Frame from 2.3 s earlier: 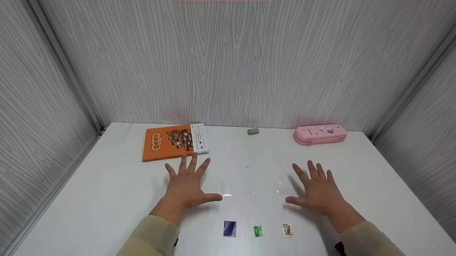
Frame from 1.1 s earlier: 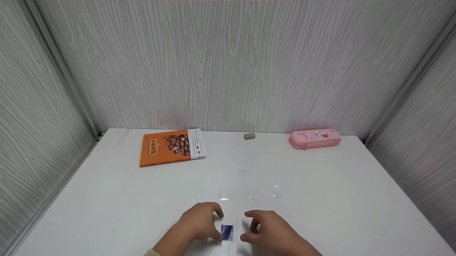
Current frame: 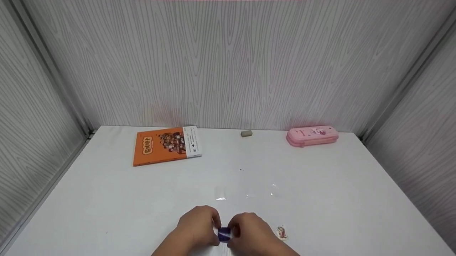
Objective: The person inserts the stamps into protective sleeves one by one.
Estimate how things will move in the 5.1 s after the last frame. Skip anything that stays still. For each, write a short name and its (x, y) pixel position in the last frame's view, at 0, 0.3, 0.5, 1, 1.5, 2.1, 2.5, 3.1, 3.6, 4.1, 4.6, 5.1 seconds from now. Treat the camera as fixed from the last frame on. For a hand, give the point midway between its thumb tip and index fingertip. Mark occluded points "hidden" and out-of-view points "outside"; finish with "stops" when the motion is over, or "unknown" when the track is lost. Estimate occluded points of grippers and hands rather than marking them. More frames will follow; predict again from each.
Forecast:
dark blue stamp: (224, 234) (225, 234) (225, 233) (228, 225) (236, 208) (245, 198) (246, 197) (250, 190) (251, 192) (248, 194) stops
clear plastic sleeve: (220, 193) (220, 193) (220, 193) (220, 193) (220, 193) hidden hidden (233, 194) (241, 198) stops
left hand: (216, 231) (216, 230) (219, 228) (223, 213) (212, 189) (214, 189) (215, 192) (235, 197) (240, 199) stops
right hand: (228, 235) (228, 235) (228, 234) (226, 220) (236, 207) (245, 197) (246, 196) (251, 189) (252, 191) (250, 193) stops

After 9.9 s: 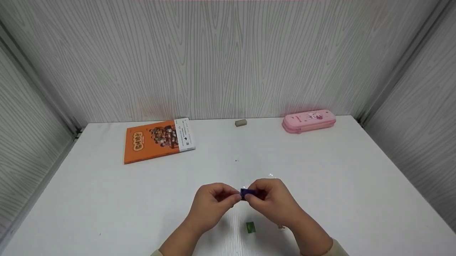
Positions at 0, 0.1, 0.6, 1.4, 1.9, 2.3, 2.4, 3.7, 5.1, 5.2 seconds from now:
dark blue stamp: (248, 193) (248, 193) (247, 194) (245, 194) (245, 196) (244, 196) (244, 197) (243, 185) (237, 183) (237, 183)
clear plastic sleeve: (244, 194) (243, 193) (242, 195) (242, 194) (243, 196) (244, 196) (244, 197) (242, 186) (237, 183) (237, 183)
left hand: (238, 191) (238, 191) (237, 189) (237, 187) (239, 189) (239, 192) (238, 192) (233, 184) stops
right hand: (243, 194) (243, 194) (242, 195) (241, 191) (240, 192) (237, 192) (237, 192) (245, 179) (239, 181) (238, 181)

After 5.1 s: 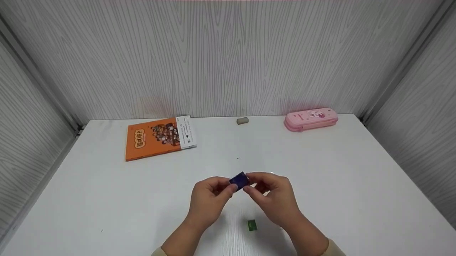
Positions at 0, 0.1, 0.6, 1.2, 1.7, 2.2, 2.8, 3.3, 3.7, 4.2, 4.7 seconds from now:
dark blue stamp: (239, 181) (239, 181) (239, 182) (229, 183) (214, 180) stops
green stamp: (252, 225) (252, 225) (252, 225) (252, 225) (252, 225) (252, 225) (251, 224) (252, 224) (254, 225) (255, 216) (257, 207)
clear plastic sleeve: (239, 181) (239, 181) (239, 182) (229, 184) (214, 181) stops
left hand: (233, 181) (233, 181) (236, 183) (221, 182) (207, 182) (203, 183) (241, 218) (245, 222) (247, 219) (251, 217) (250, 208)
right hand: (241, 178) (240, 178) (240, 178) (242, 182) (247, 219) (252, 221) (252, 222) (252, 223) (251, 223) (252, 215) (256, 203)

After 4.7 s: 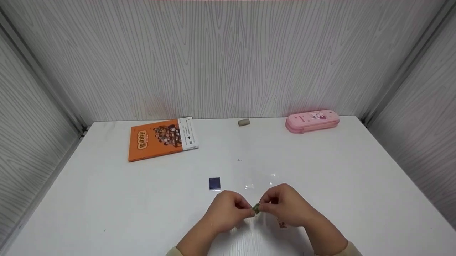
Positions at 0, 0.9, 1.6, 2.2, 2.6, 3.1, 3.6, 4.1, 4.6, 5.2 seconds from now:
green stamp: (256, 208) (269, 186) (270, 186) (267, 187) (268, 184) stops
clear plastic sleeve: (249, 183) (249, 182) (251, 185) (254, 188) (257, 185) (260, 182) stops
left hand: (250, 209) (244, 180) (248, 183) (253, 184) (255, 182) (258, 180) stops
right hand: (256, 205) (269, 182) (269, 182) (266, 183) (268, 181) (267, 177) (267, 177) (267, 178) (264, 180) (265, 182)

